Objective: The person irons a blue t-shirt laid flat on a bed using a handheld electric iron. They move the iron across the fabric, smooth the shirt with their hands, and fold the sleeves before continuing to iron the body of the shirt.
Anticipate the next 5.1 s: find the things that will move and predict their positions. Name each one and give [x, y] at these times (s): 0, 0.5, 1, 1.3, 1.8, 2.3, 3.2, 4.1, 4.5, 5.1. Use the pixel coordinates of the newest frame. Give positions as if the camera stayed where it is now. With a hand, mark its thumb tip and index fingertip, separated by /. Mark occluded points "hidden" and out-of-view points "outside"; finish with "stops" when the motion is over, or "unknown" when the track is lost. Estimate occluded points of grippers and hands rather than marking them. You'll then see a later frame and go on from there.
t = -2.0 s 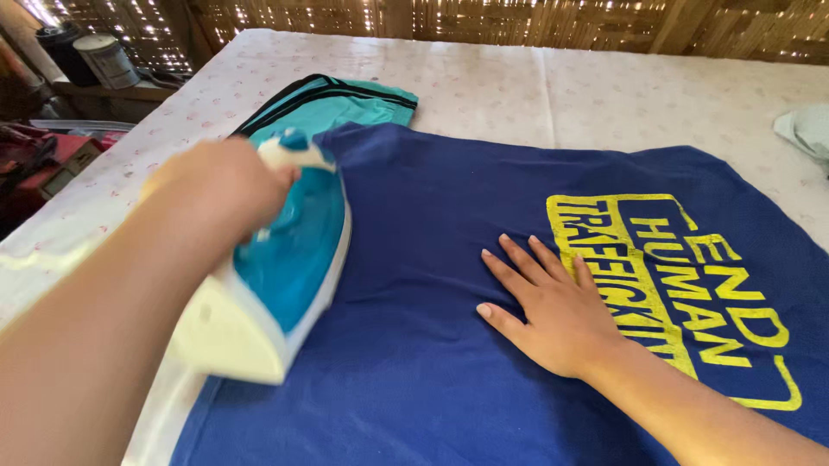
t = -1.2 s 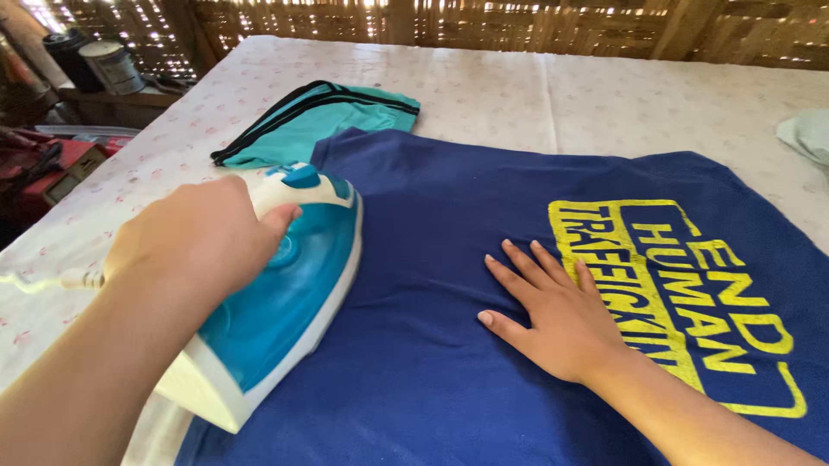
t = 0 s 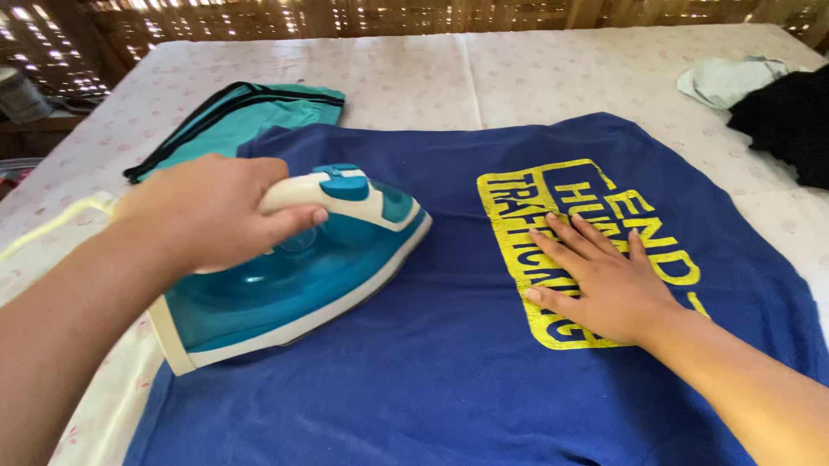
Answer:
teal and white electric iron: [295, 261] [329, 238] [345, 221] [366, 233] [414, 234] [426, 236] [455, 234] [298, 240] [183, 270] [190, 262]
left hand: [313, 217]/[268, 221] [364, 187]/[315, 187] [375, 161]/[330, 166] [403, 188]/[355, 189] [456, 189]/[405, 182] [466, 197]/[418, 185] [511, 193]/[458, 176] [327, 180]/[284, 179] [201, 196]/[162, 213] [200, 186]/[151, 197]
right hand: [531, 296]/[531, 228] [542, 222]/[538, 190] [517, 249]/[539, 196] [516, 260]/[528, 203] [528, 245]/[537, 194] [566, 267]/[575, 212] [545, 277]/[577, 227] [438, 270]/[460, 216] [400, 276]/[399, 219] [403, 294]/[406, 220]

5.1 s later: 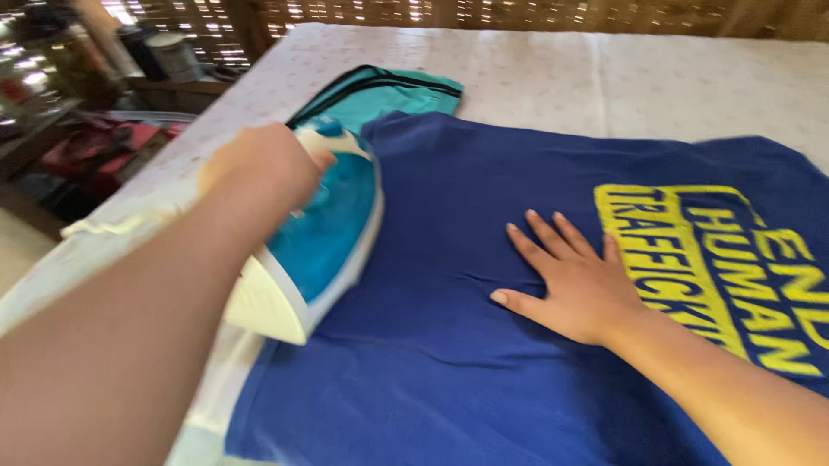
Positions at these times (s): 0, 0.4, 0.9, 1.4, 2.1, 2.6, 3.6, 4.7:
teal and white electric iron: [308, 227] [307, 266] [310, 210] [326, 185] [375, 177] [378, 207] [449, 216] [566, 215]
left hand: [332, 158]/[286, 161] [328, 196]/[286, 196] [337, 139]/[282, 160] [354, 124]/[305, 154] [404, 114]/[361, 128] [414, 144]/[363, 153] [492, 165]/[444, 153] [626, 170]/[567, 146]
right hand: [497, 300]/[511, 225] [502, 299]/[508, 233] [506, 292]/[511, 228] [503, 293]/[508, 230] [503, 293]/[510, 227] [581, 262]/[593, 219] [695, 249]/[713, 210] [682, 231]/[691, 194]

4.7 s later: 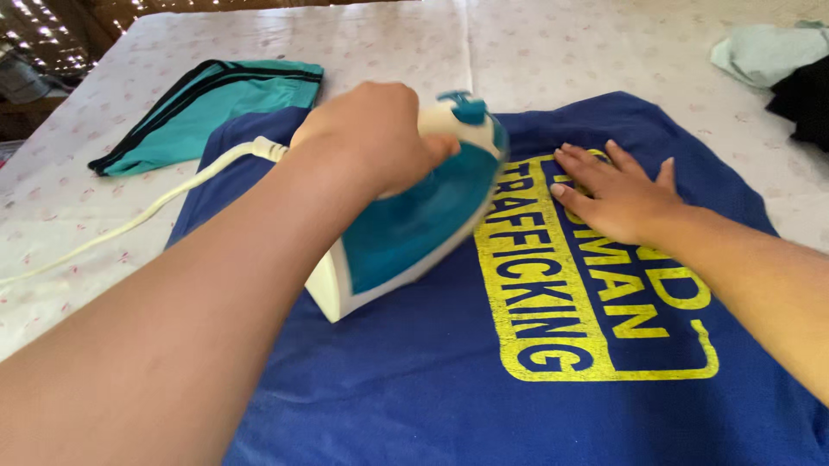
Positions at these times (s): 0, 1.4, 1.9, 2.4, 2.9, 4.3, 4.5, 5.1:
teal and white electric iron: [412, 205] [488, 242] [514, 194] [558, 186] [583, 225] [680, 228] [686, 239] [714, 282]
left hand: [454, 148]/[400, 130] [545, 192]/[482, 166] [575, 139]/[506, 133] [614, 125]/[546, 113] [632, 173]/[567, 159] [756, 173]/[677, 159] [769, 197]/[688, 180] [803, 251]/[717, 216]
right hand: [552, 190]/[560, 150] [695, 259]/[710, 209] [679, 259]/[694, 209] [679, 221]/[689, 173] [706, 235]/[724, 177] [751, 276]/[770, 214] [750, 286]/[772, 215] [758, 316]/[785, 210]

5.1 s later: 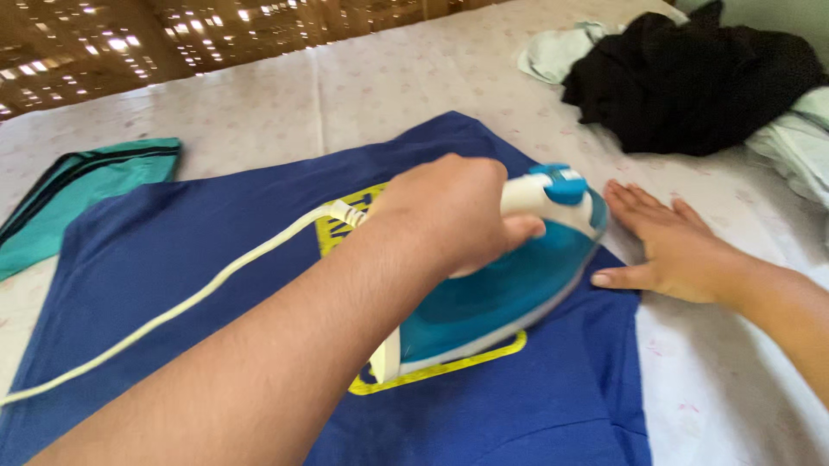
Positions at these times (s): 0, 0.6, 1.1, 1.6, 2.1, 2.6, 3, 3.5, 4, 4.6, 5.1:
teal and white electric iron: [490, 272] [471, 285] [327, 343] [294, 366] [288, 264] [281, 260] [219, 333] [216, 339] [4, 436] [121, 394] [123, 393]
left hand: [537, 233]/[488, 212] [510, 256]/[463, 234] [358, 323]/[321, 287] [330, 326]/[289, 306] [301, 199]/[259, 211] [301, 194]/[253, 194] [179, 306]/[179, 282] [164, 317]/[171, 296] outside [57, 373]/[69, 351] [126, 369]/[95, 337]
right hand: [597, 284]/[604, 186] [602, 282]/[602, 191] [558, 307]/[548, 206] [507, 296]/[513, 230] [450, 282]/[460, 221] [453, 286]/[463, 221] [456, 289]/[464, 223] [387, 337]/[399, 251] [406, 363]/[397, 262] [444, 367]/[415, 287] [518, 368]/[512, 261]

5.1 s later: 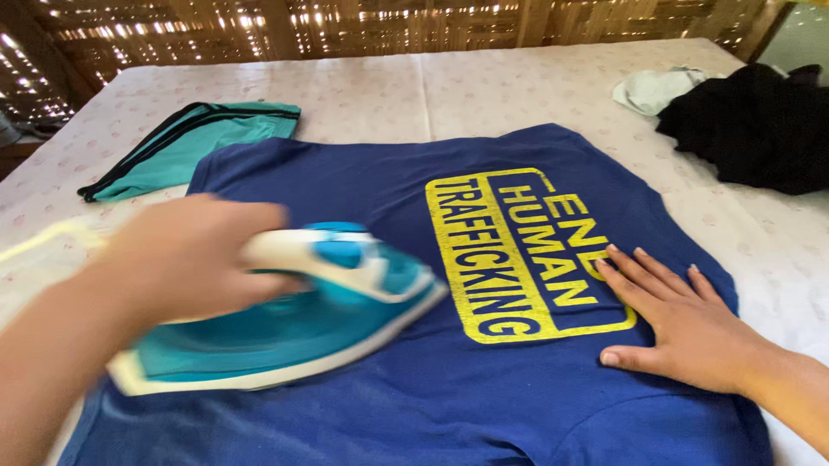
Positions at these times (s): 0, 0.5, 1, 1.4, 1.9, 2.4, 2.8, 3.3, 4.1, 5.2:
teal and white electric iron: [282, 311] [409, 298] [467, 320] [523, 298] [206, 339] [109, 293] [116, 328] [125, 320] [131, 283] [110, 351]
left hand: [291, 290]/[265, 259] [454, 276]/[408, 251] [503, 306]/[454, 270] [573, 280]/[517, 241] [235, 294]/[192, 286] [129, 226]/[72, 235] [129, 252]/[71, 265] [135, 259]/[79, 266] [145, 214]/[86, 230] [109, 279]/[46, 304]
right hand: [603, 358]/[601, 261] [608, 333]/[610, 264] [611, 375]/[609, 257] [606, 372]/[623, 245] [562, 291]/[577, 238] [387, 316]/[393, 253] [340, 309]/[336, 259] [383, 225]/[391, 182] [434, 203]/[443, 167] [366, 289]/[359, 237]

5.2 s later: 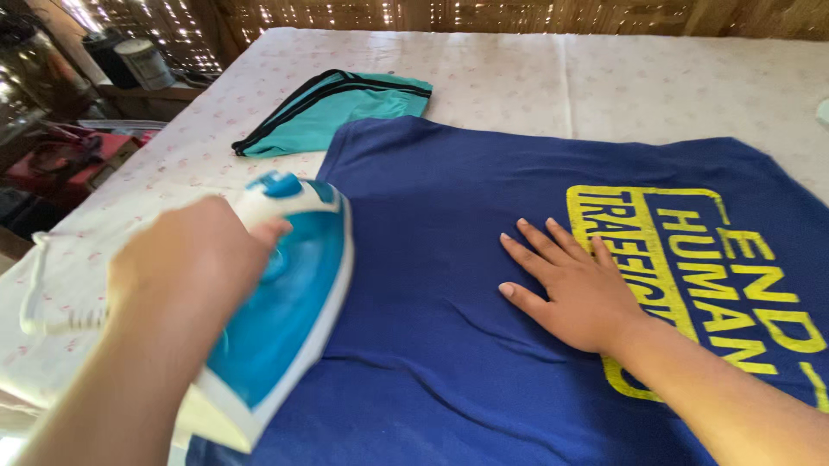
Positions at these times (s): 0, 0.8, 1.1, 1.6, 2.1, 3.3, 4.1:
teal and white electric iron: [269, 300] [323, 251] [336, 271] [369, 233] [422, 231] [529, 238] [624, 215]
left hand: [281, 232]/[224, 243] [344, 186]/[295, 190] [365, 219]/[313, 210] [408, 180]/[358, 173] [468, 179]/[411, 168] [585, 190]/[526, 170] [684, 176]/[611, 165]
right hand: [505, 292]/[502, 234] [503, 290]/[503, 236] [523, 291]/[521, 237] [609, 297]/[622, 242] [659, 296]/[683, 245] [673, 311]/[702, 253] [778, 311]/[810, 264]

